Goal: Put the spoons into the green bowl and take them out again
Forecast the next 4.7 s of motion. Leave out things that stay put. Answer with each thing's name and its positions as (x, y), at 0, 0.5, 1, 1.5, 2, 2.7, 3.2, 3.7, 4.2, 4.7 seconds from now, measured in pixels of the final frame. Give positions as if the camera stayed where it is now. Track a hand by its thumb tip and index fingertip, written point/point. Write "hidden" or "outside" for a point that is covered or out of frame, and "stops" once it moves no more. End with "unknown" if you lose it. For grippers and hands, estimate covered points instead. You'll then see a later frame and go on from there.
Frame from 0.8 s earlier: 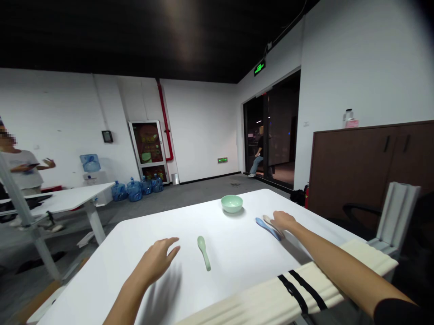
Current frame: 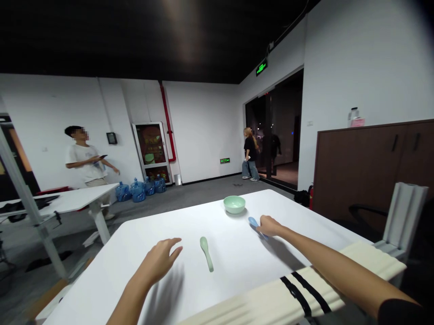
cream plastic spoon: (276, 225) (276, 225) (276, 225) (276, 225) hidden hidden hidden (270, 219) (241, 204) (235, 206)
blue plastic spoon: (258, 227) (253, 233) stops
right hand: (258, 229)/(265, 229) (254, 235)/(262, 235) (253, 236)/(259, 237) (252, 237)/(260, 236) (250, 223)/(260, 226) (262, 217)/(264, 204) (270, 221)/(277, 218) (274, 223)/(278, 221) (243, 202)/(247, 201) (236, 205)/(242, 205)

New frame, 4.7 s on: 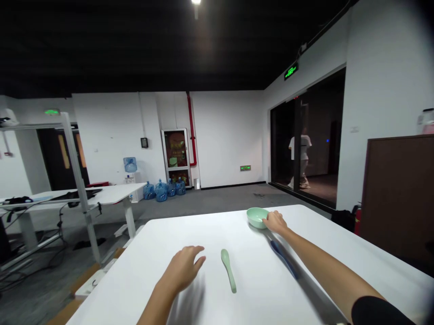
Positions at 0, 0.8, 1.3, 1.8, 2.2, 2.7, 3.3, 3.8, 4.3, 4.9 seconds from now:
cream plastic spoon: (263, 219) (268, 222) (268, 222) (268, 222) (265, 219) (261, 218) (256, 236) (256, 257) (258, 260) (257, 263)
right hand: (264, 219)/(271, 219) (292, 238)/(296, 230) (292, 239)/(296, 231) (285, 231)/(290, 227) (265, 215)/(271, 215) (262, 217)/(267, 216) (260, 244)/(264, 251) (261, 267)/(268, 273) (264, 272)/(269, 278) (252, 262)/(266, 268)

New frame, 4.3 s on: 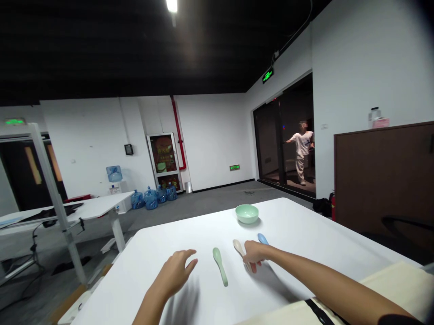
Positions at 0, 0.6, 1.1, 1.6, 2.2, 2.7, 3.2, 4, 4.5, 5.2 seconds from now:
green plastic spoon: (220, 265) (220, 265) (218, 265) (241, 231) (286, 234) (292, 238) (291, 238) (292, 239) (291, 238) (284, 235)
right hand: (249, 262)/(254, 268) (239, 255)/(252, 259) (216, 275)/(225, 272) (244, 237)/(248, 242) (290, 237)/(295, 235) (297, 242)/(302, 239) (299, 243)/(301, 238) (303, 246)/(302, 241) (303, 246)/(303, 242) (267, 221)/(275, 216)

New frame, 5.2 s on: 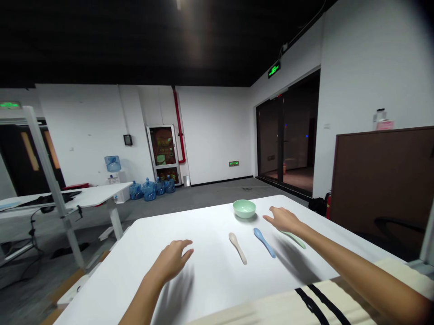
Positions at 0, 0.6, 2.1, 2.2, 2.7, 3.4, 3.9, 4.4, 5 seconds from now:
cream plastic spoon: (238, 247) (238, 247) (235, 216) (238, 206) (244, 210) (248, 212) (248, 212) (248, 212) (243, 211)
right hand: (264, 216)/(272, 212) (265, 234)/(269, 225) (239, 221)/(245, 223) (242, 211)/(248, 212) (245, 209)/(251, 208) (252, 212)/(258, 209) (262, 233)/(267, 224) (253, 212)/(260, 211) (245, 210)/(248, 207)

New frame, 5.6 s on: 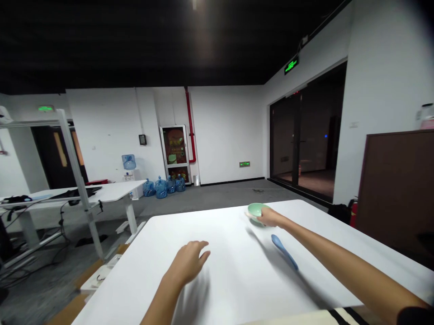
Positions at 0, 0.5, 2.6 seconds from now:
cream plastic spoon: (255, 218) (252, 251) (251, 254)
right hand: (258, 219)/(264, 221) (256, 259)/(262, 265) (250, 255)/(263, 254)

